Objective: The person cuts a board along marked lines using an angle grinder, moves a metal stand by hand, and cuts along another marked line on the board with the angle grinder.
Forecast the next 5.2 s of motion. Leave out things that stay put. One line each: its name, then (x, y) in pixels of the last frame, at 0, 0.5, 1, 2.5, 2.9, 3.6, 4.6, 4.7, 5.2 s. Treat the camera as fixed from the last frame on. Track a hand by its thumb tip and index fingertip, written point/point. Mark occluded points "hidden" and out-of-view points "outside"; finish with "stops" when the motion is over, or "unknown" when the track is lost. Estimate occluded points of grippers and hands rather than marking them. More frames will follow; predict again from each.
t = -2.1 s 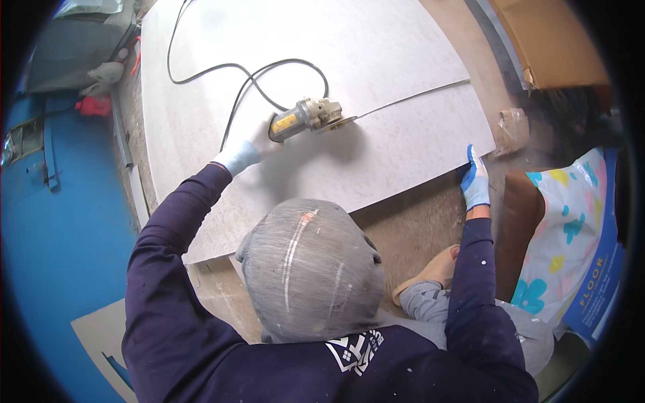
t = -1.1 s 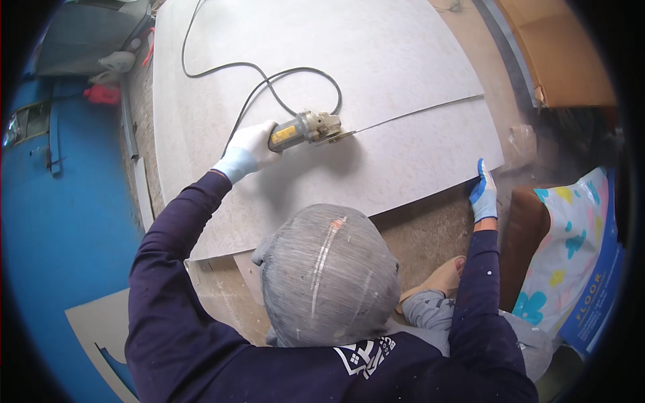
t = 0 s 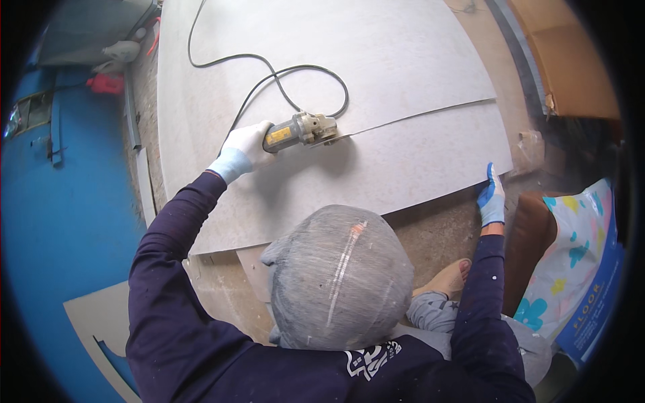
grey and yellow corded angle grinder: (295, 132) (284, 135) (272, 78) outside outside (224, 35) (204, 167) stops
left hand: (273, 149)/(271, 132) (263, 155)/(261, 137) (277, 119)/(266, 102) outside/(427, 4) outside (253, 267)/(258, 259) (238, 253)/(248, 254) (238, 255)/(247, 256) (237, 258)/(244, 257)
right hand: (490, 164)/(486, 160) (493, 162)/(487, 157) (496, 168)/(496, 189) outside outside (243, 50)/(247, 37) (220, 177)/(217, 156) stops

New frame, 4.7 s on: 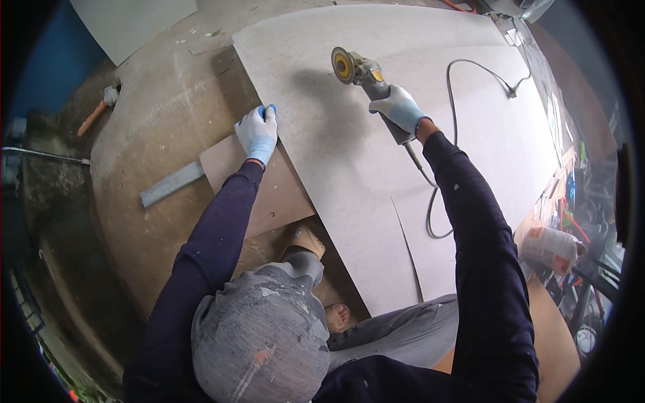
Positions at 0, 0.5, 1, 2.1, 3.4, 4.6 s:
grey and yellow corded angle grinder: (377, 88) (376, 89) (376, 91) (375, 93) (378, 104) (384, 117)
right hand: (372, 108)/(383, 101) (372, 107)/(383, 101) (371, 108)/(382, 102) (371, 112)/(381, 105) (375, 126)/(386, 117) (386, 141)/(394, 129)

